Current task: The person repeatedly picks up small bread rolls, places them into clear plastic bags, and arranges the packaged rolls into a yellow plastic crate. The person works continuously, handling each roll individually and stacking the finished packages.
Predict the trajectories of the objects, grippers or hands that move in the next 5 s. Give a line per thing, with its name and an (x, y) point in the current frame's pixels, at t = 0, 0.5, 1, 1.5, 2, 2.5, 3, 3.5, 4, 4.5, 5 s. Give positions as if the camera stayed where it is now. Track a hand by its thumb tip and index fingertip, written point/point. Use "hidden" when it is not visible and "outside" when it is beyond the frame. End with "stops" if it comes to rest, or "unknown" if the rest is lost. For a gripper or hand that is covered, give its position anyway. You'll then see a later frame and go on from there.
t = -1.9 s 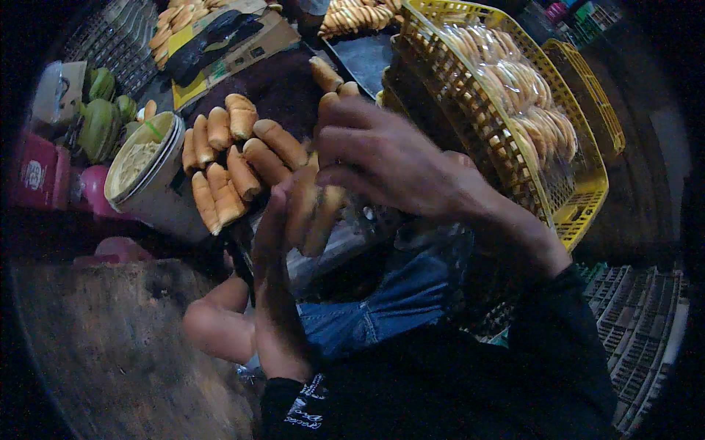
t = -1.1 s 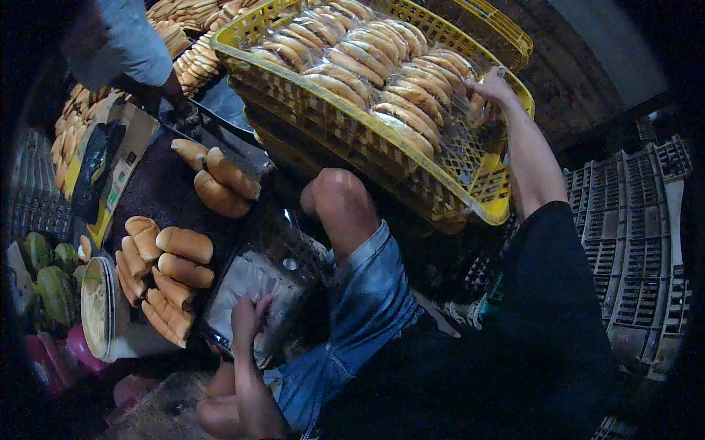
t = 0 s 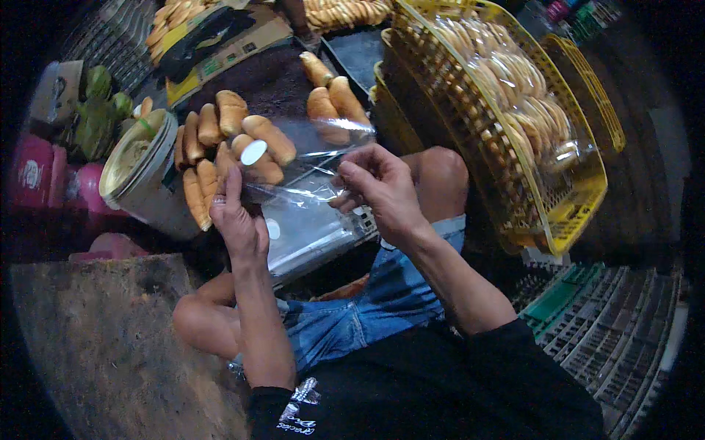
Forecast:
bread roll: (271, 139) (269, 139) (277, 139) (282, 109) (243, 135) (382, 82) (564, 182) stops
clear plastic bag with sticker: (303, 163) (185, 193) (187, 186) (261, 121) (244, 138) (372, 80) (563, 182) stops
clear plastic bag with sticker: hidden hidden hidden hidden hidden hidden (297, 217) (302, 212) (288, 158) (174, 186) (156, 200)
left hand: (220, 168)/(239, 156) (155, 195)/(177, 191) (160, 190)/(185, 182) (199, 153)/(204, 135) (215, 161)/(242, 149) (296, 130)/(326, 114) (314, 226)/(297, 242) (321, 220)/(308, 240) (223, 179)/(247, 173) (133, 213)/(145, 209) (139, 218)/(152, 205)
right hand: (342, 156)/(336, 162) (285, 159)/(287, 134) (288, 163)/(296, 139) (325, 89)/(326, 65) (284, 138)/(292, 122) (409, 126)/(406, 84) (572, 166)/(601, 163) (551, 109)/(572, 103) (329, 159)/(326, 161) (234, 129)/(253, 106) (241, 118)/(270, 111)

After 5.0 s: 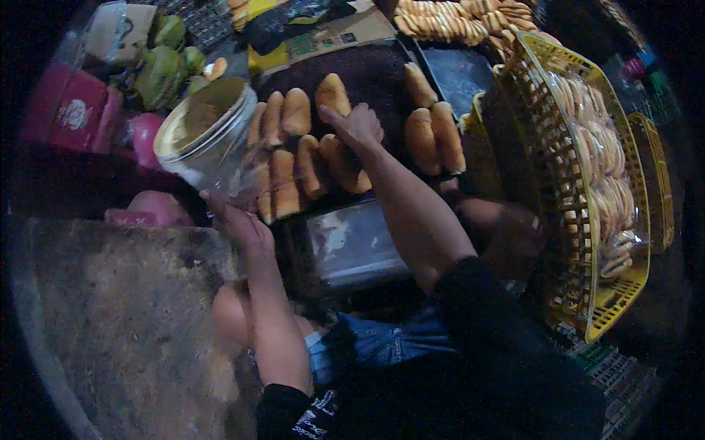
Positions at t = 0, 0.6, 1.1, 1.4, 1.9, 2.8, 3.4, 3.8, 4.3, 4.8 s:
bread roll: (333, 99) (422, 162) (395, 169) (331, 180) (580, 181) (601, 266) stops
bread roll: (345, 164) (345, 164) (345, 164) (345, 164) (345, 164) (345, 164) (345, 164) (368, 140) (353, 169) (403, 150)
clear plastic bag with sticker: (220, 176) (351, 165) (380, 167) (329, 180) (581, 180) (601, 266) stops
clear plastic bag with sticker: hidden hidden hidden hidden hidden (352, 185) (309, 162) (260, 168) (340, 166) (392, 141)
left hand: (200, 194)/(215, 180) (243, 160)/(259, 151) (356, 185)/(326, 134) (291, 203)/(327, 164) (390, 209)/(382, 213) (397, 223)/(375, 241) (236, 166)/(246, 172) (210, 192)/(234, 202) (297, 179)/(311, 151) (353, 186)/(363, 152)
right hand: (332, 113)/(361, 112) (465, 139)/(462, 119) (431, 175)/(445, 136) (363, 213)/(378, 189) (557, 209)/(582, 150) (423, 215)/(431, 189) (373, 185)/(380, 173) (384, 159)/(393, 139) (397, 166)/(409, 130) (446, 205)/(453, 178)

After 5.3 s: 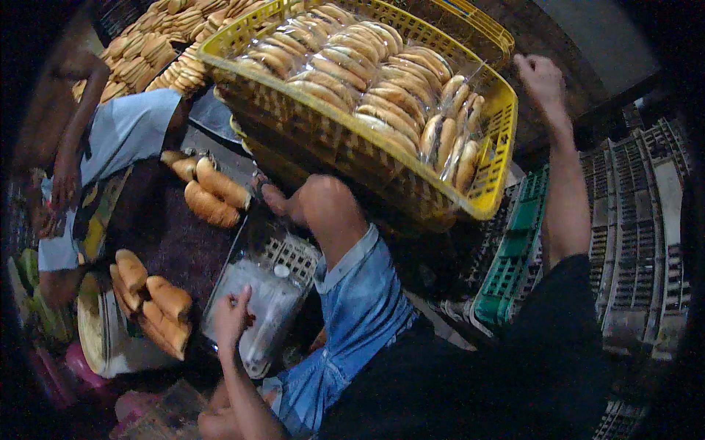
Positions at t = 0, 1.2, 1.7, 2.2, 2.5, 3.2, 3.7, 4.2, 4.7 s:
yellow plastic crate: (474, 24) outside (383, 63) (392, 91) (402, 80) (360, 70) (368, 69) stops
clear plastic bag with sticker: (251, 299) (240, 308) (209, 308) (196, 310) (189, 320) (204, 337) (196, 337) (203, 290) (126, 335)
left hand: (247, 290)/(244, 302) (255, 315)/(256, 338) (230, 303)/(232, 328) (226, 306)/(225, 330) (215, 312)/(219, 332) (236, 337)/(236, 351) (227, 313)/(231, 322) (171, 318)/(178, 310) (106, 368)/(111, 361)
right hand: (507, 55)/(518, 66) outside (571, 88)/(552, 93) (508, 242)/(520, 190) (497, 199)/(512, 161) (472, 122)/(490, 100) (211, 325)/(203, 309) (231, 270)/(234, 276) (142, 295)/(142, 258)

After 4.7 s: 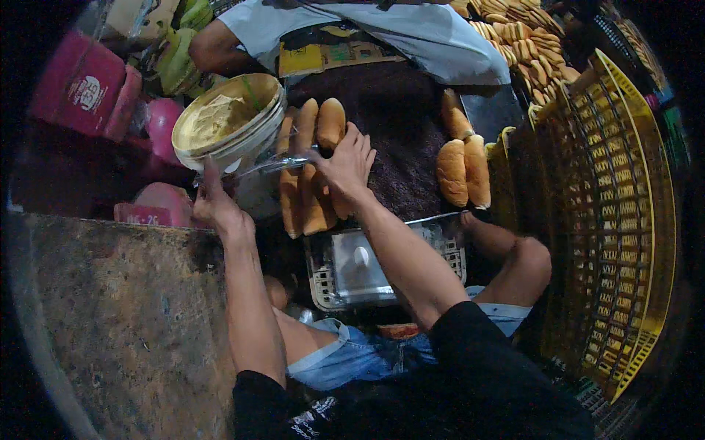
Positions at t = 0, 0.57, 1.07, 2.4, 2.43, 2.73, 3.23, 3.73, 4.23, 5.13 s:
bread roll: (331, 123) (437, 174) (313, 156) hidden hidden hidden hidden hidden hidden hidden
bread roll: (340, 200) (340, 200) (340, 200) (340, 200) (340, 200) (340, 200) (451, 188) (367, 175) (428, 109) hidden
clear plastic bag with sticker: (264, 163) (360, 171) (319, 156) hidden hidden hidden hidden hidden hidden hidden
clear plastic bag with sticker: hidden hidden hidden (390, 196) (389, 197) (307, 165) (320, 154) (367, 178) (419, 100) hidden
left hand: (207, 162)/(214, 160) (255, 165)/(263, 153) (275, 174)/(295, 155) (334, 198)/(359, 202) (322, 193)/(345, 194) (203, 184)/(220, 176) (223, 179)/(249, 180) (299, 190)/(314, 159) (357, 194)/(359, 157) (391, 226)/(387, 236)
right hand: (314, 151)/(349, 129) (476, 162)/(460, 134) (370, 194)/(383, 172) (447, 222)/(438, 218) (447, 224)/(437, 223) (373, 196)/(379, 201) (493, 189)/(490, 161) (406, 203)/(428, 159) (462, 139)/(467, 75) (409, 236)/(412, 219)

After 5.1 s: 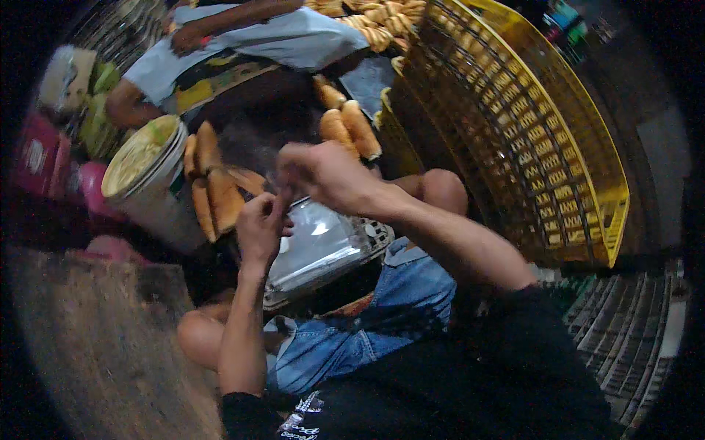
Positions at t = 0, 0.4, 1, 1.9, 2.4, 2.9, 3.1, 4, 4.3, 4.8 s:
bread roll: (329, 92) (329, 92) (323, 93) (219, 154) outside hidden hidden hidden hidden hidden
bread roll: (335, 131) (335, 131) (335, 131) (335, 131) (335, 131) (335, 131) (335, 131) (335, 131) (333, 133) (355, 122)
clear plastic bag with sticker: (256, 167) (269, 159) (247, 151) (221, 155) outside hidden hidden hidden hidden hidden
clear plastic bag with sticker: hidden hidden hidden hidden (310, 232) (300, 229) (247, 166) (251, 143) (256, 152) (261, 162)
left hand: (283, 194)/(288, 208) (213, 154)/(221, 156) (168, 172)/(190, 175) (189, 172)/(202, 157) (319, 227)/(300, 236) (325, 232)/(310, 247) (288, 188)/(282, 201) (174, 166)/(197, 164) (177, 170)/(205, 171) (175, 168)/(197, 169)
right hand: (288, 184)/(290, 173) (323, 143)/(323, 149) (356, 81)/(354, 78) (245, 169)/(222, 120) outside outside (278, 152)/(284, 133) (346, 150)/(360, 128) (350, 163)/(360, 144) (380, 120)/(381, 113)

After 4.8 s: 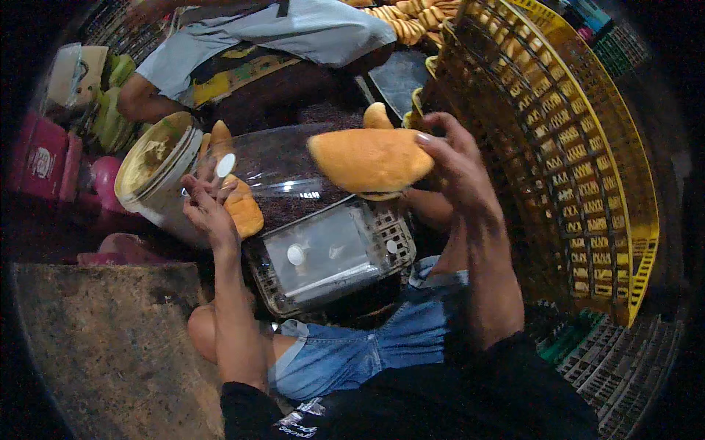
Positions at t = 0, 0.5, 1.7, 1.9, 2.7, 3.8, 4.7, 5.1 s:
bread roll: (371, 159) (219, 165) hidden hidden hidden hidden hidden hidden
bread roll: (378, 118) (378, 118) (378, 118) (378, 118) (383, 134) (246, 161) hidden hidden
clear plastic bag with sticker: (275, 170) (231, 160) hidden hidden hidden hidden hidden hidden
clear plastic bag with sticker: hidden hidden (252, 159) (239, 158) (277, 176) (250, 157) hidden hidden
clear plastic bag with sticker: hidden hidden hidden hidden hidden hidden (322, 247) (242, 178)
left hand: (182, 178)/(207, 177) (197, 182)/(217, 158) (316, 201)/(300, 206) (220, 194)/(265, 192) (202, 177)/(213, 165) (208, 188)/(232, 160) (348, 259)/(325, 268) (283, 193)/(279, 200)
right hand: (407, 135)/(409, 123) (255, 173)/(253, 134) (290, 167)/(288, 150) (257, 175)/(261, 170) (386, 156)/(404, 147) (283, 183)/(280, 155) (564, 34)/(568, 31) (267, 188)/(265, 165)

